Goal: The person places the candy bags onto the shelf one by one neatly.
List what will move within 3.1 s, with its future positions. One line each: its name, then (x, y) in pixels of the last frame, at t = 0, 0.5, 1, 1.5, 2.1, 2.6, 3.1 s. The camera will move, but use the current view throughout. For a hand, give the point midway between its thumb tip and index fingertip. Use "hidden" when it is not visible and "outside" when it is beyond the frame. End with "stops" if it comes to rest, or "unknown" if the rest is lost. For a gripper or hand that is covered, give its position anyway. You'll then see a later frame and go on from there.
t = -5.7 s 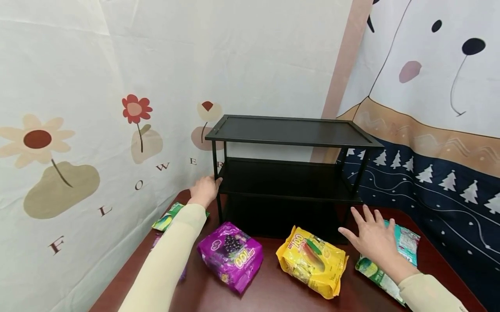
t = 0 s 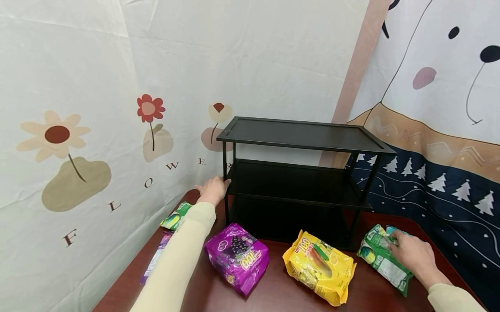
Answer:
green Fox's Spring Tea candy bag: (384, 259) (385, 256) (384, 265) (383, 274) (377, 272) stops

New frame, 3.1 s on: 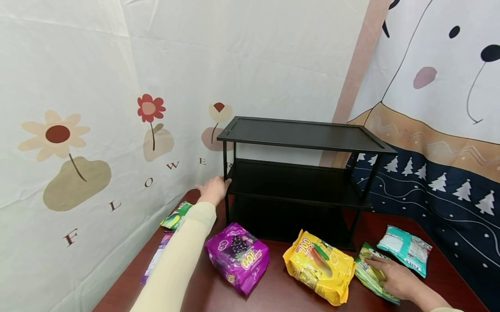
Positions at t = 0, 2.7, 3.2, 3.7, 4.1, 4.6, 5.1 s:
green Fox's Spring Tea candy bag: (377, 273) hidden (379, 263) (380, 254) (381, 243) (378, 234) (370, 224)

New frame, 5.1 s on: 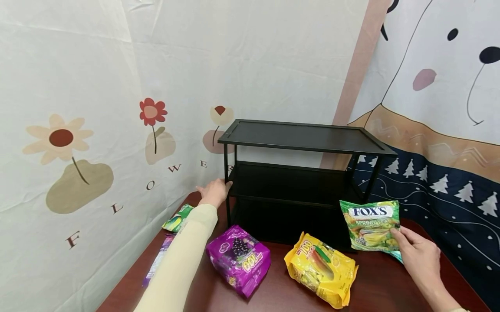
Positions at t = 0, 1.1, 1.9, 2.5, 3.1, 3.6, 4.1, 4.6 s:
green Fox's Spring Tea candy bag: (371, 226) (362, 198) (360, 171) (358, 154) (354, 136) (342, 141) stops
right hand: (389, 228) (378, 199) (374, 173) (373, 152) (367, 133) (362, 127) (344, 134) (343, 146)

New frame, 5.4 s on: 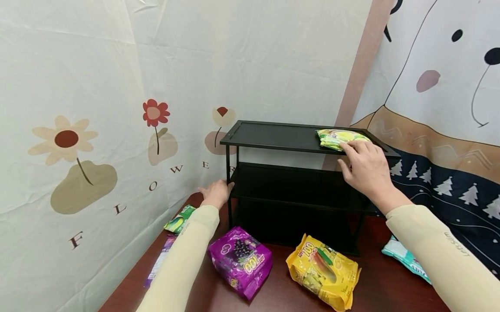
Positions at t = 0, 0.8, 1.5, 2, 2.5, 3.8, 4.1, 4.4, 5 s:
right hand: (335, 152) (333, 154) (330, 156) (330, 157) (344, 151) (387, 155) (386, 163) (376, 173) (367, 190)

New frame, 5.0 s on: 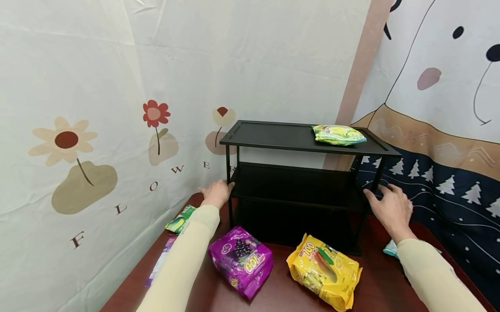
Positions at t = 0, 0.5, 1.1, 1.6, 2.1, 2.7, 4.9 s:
purple Fox's candy bag: (161, 260) (161, 260) (161, 260) (161, 260) (161, 260) (178, 260) (181, 248)
left hand: (223, 186) (223, 185) (222, 182) (197, 201) unknown
right hand: (367, 189) (365, 199) stops

